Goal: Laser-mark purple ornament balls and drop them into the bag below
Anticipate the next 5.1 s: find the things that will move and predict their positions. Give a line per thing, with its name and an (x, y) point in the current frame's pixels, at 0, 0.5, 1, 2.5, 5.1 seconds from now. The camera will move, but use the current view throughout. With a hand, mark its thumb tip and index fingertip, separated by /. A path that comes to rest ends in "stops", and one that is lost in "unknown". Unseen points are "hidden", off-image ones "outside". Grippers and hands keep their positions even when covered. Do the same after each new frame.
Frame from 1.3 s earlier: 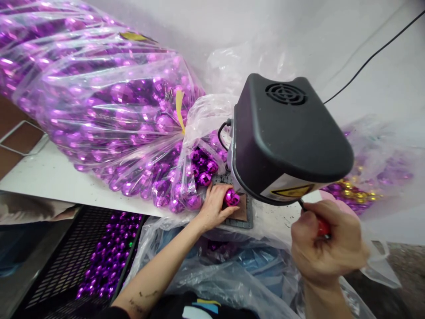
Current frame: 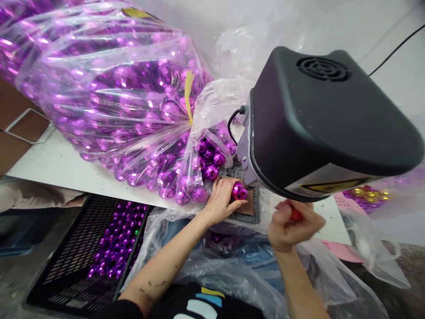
red-handled press lever: (295, 214) (399, 189) (388, 201) (401, 174) hidden
purple ornament ball: (240, 191) (236, 196) (219, 241) hidden hidden
left hand: (246, 200)/(242, 180) (244, 209)/(240, 188) (218, 177)/(219, 167) (241, 194)/(239, 180) (244, 202)/(241, 185)
right hand: (283, 203)/(284, 198) (383, 176)/(350, 172) (362, 178)/(342, 174) (376, 151)/(353, 154) unknown

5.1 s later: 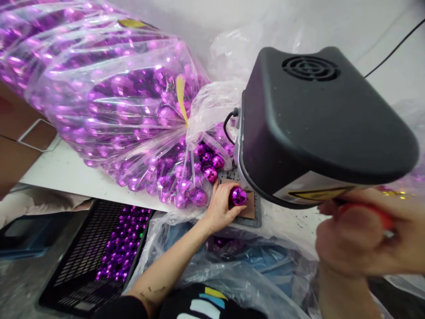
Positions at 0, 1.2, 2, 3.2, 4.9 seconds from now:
red-handled press lever: hidden (399, 191) (401, 152) (326, 235) (406, 187)
purple ornament ball: hidden (225, 188) (237, 194) (239, 195) hidden
left hand: (244, 206)/(240, 188) (231, 191)/(227, 179) (241, 201)/(237, 185) (243, 203)/(242, 186) unknown

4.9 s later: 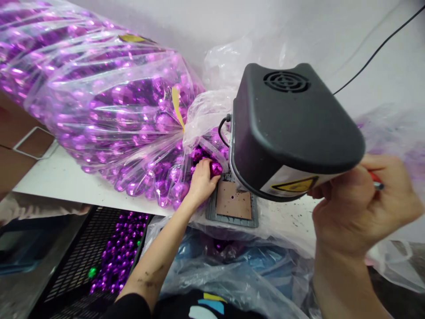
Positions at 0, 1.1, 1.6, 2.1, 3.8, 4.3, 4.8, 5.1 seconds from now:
red-handled press lever: (373, 180) (375, 163) (366, 188) (319, 227) hidden (372, 192) (368, 191) (369, 190)
purple ornament ball: hidden (236, 196) (236, 196) (236, 196) (212, 245) hidden hidden hidden
right hand: (347, 163)/(324, 164) (353, 145)/(324, 153) (334, 176)/(322, 174) (293, 212)/(292, 206) unknown

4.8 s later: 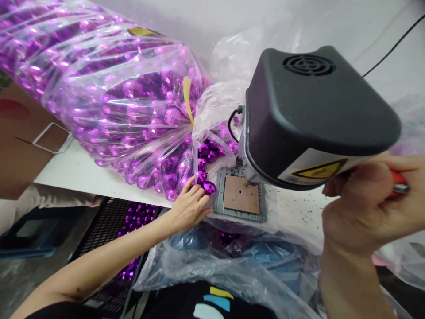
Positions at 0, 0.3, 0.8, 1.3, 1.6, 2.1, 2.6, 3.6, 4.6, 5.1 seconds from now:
red-handled press lever: (395, 181) (396, 179) (396, 173) (400, 173) (399, 173) (354, 212) (332, 219) (365, 194) (398, 178) (397, 182)
purple ornament ball: (209, 188) (216, 188) (228, 187) (242, 190) (244, 190) (245, 190) (245, 190) (244, 193) hidden hidden
left hand: (210, 204)/(208, 202) (209, 191)/(217, 184) (231, 185)/(232, 179) (245, 198)/(243, 181) (251, 200)/(246, 181) (250, 196)/(249, 187) (251, 196)/(249, 183) (249, 199)/(244, 183) (193, 188)/(195, 173) (213, 193)/(210, 180)
right hand: (370, 163)/(343, 163) (372, 160)/(343, 163) (367, 153)/(346, 157) (371, 153)/(348, 155) (375, 153)/(348, 155) (324, 199)/(328, 186) (306, 204)/(305, 197) (334, 189)/(327, 176) (372, 166)/(348, 164) (377, 166)/(342, 164)

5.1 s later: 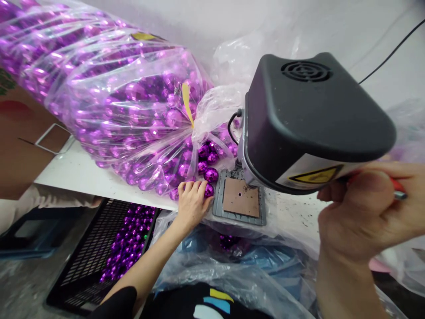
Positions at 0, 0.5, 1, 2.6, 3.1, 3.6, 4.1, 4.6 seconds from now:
red-handled press lever: (393, 187) (404, 168) hidden (325, 225) (331, 223) (337, 222) (381, 195) (391, 191)
purple ornament ball: (207, 191) (221, 195) (232, 195) (243, 193) (243, 193) (243, 193) (231, 239) (231, 239)
left hand: (212, 195)/(209, 182) (213, 192)/(222, 183) (238, 200)/(231, 185) (250, 199)/(246, 184) (248, 198)/(245, 184) (248, 199)/(245, 185) (215, 189)/(217, 179) (207, 174)/(208, 164)
right hand: (372, 171)/(339, 169) (388, 147)/(345, 153) (369, 110)/(344, 131) (300, 214)/(299, 205) unknown

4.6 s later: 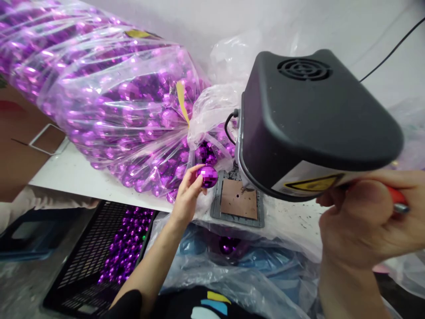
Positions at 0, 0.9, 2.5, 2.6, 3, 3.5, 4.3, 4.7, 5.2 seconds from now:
red-handled press lever: (393, 198) (391, 126) hidden (330, 229) (318, 226) (317, 226) (387, 196) (395, 189) hidden
purple ornament ball: (209, 176) (227, 194) (241, 195) (241, 195) (241, 196) (241, 195) hidden hidden hidden
purple ornament ball: hidden hidden hidden hidden hidden hidden hidden (218, 176) (221, 202)
left hand: (203, 177)/(205, 166) (232, 197)/(226, 183) (247, 202)/(245, 187) (246, 202)/(245, 187) (248, 202)/(245, 187) (245, 201)/(245, 187) (203, 157)/(205, 145) (213, 172)/(216, 169) (217, 200)/(221, 187)
right hand: (362, 177)/(335, 175) (368, 108)/(344, 132) unknown

